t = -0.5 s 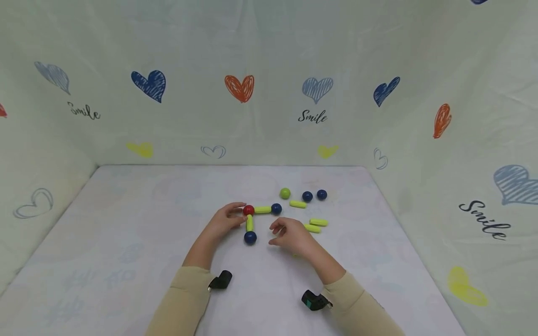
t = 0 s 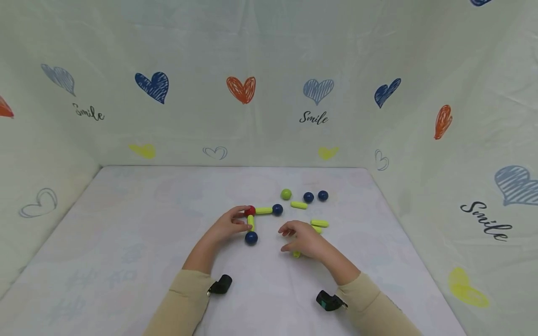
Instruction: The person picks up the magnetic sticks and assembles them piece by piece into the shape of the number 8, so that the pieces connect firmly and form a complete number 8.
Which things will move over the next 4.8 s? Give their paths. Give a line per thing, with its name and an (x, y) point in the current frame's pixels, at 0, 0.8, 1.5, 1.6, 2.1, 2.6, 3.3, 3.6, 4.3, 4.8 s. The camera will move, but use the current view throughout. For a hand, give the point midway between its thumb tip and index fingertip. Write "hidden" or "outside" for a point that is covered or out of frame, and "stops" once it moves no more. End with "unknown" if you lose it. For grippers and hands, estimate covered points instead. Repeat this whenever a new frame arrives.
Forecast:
yellow-green magnetic stick: (297, 254) (297, 254) (295, 247) (295, 248) (293, 243) (285, 234) (271, 229) (268, 229) (268, 231) (270, 233)
right hand: (277, 245) (285, 253) (287, 257) (287, 257) (287, 251) (278, 241) (265, 235) (261, 234) (264, 234) (267, 234)

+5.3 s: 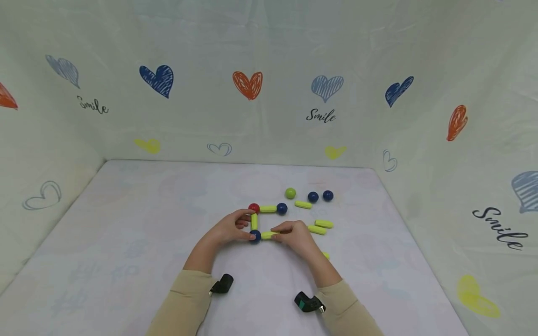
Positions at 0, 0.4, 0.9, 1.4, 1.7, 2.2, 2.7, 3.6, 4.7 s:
left hand: (252, 226) (250, 228) (249, 236) stops
right hand: (269, 236) (266, 236) (265, 239) (267, 240) (272, 235) (291, 223) (305, 214) (322, 201) (323, 198)

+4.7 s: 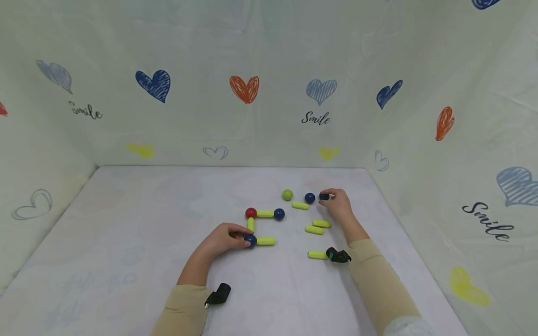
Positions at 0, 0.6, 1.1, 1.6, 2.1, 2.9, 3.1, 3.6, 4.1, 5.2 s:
blue magnetic ball: (324, 197) (324, 197) (325, 198) (322, 201) (317, 207) (302, 217) (299, 219) (292, 227) (287, 233) (283, 239)
right hand: (320, 199) (319, 200) (321, 203) (317, 204) (312, 209) (297, 218) (293, 222) (287, 230) (281, 237) (277, 242)

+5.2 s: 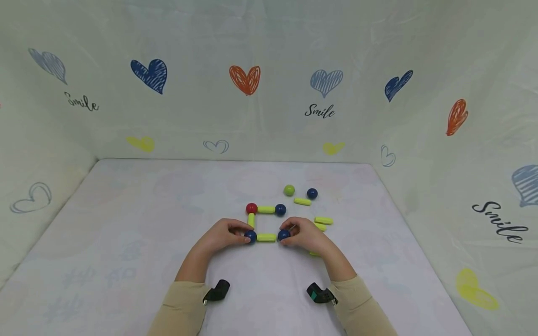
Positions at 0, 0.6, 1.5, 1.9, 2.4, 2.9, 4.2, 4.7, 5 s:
yellow-green magnetic stick: hidden hidden hidden hidden (314, 225) (313, 225) (305, 225) (298, 225) (295, 223)
right hand: (278, 239) (277, 240) (294, 230) (302, 227) (307, 226) (308, 226) (298, 221) (292, 220) (290, 217)

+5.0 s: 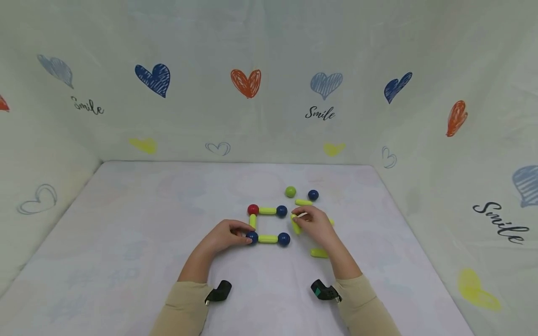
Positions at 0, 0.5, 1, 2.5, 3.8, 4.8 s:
blue magnetic ball: (284, 239) (284, 239) (284, 239) (284, 239) (285, 229) (286, 226)
yellow-green magnetic stick: (296, 224) (292, 221) (286, 220) (283, 223) (281, 214) (282, 213)
right hand: (291, 218) (289, 214) (283, 214) (279, 219) (285, 220) (303, 246)

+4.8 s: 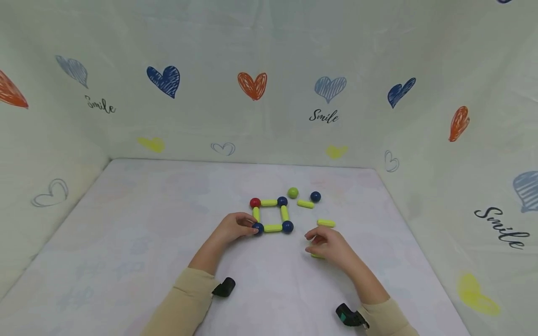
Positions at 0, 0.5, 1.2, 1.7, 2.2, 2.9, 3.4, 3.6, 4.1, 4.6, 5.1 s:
yellow-green magnetic stick: (318, 255) (321, 252) (320, 252) (311, 249) (300, 248) (282, 242) (274, 240) (270, 242) (265, 244) (261, 245) (260, 244)
left hand: (254, 228) (253, 228) (253, 228) (254, 228) (253, 225) (254, 222) (251, 217) stops
right hand: (304, 246) (312, 254) (316, 257) (306, 253) (294, 251) (277, 245) (268, 241) (265, 240) (260, 241) stops

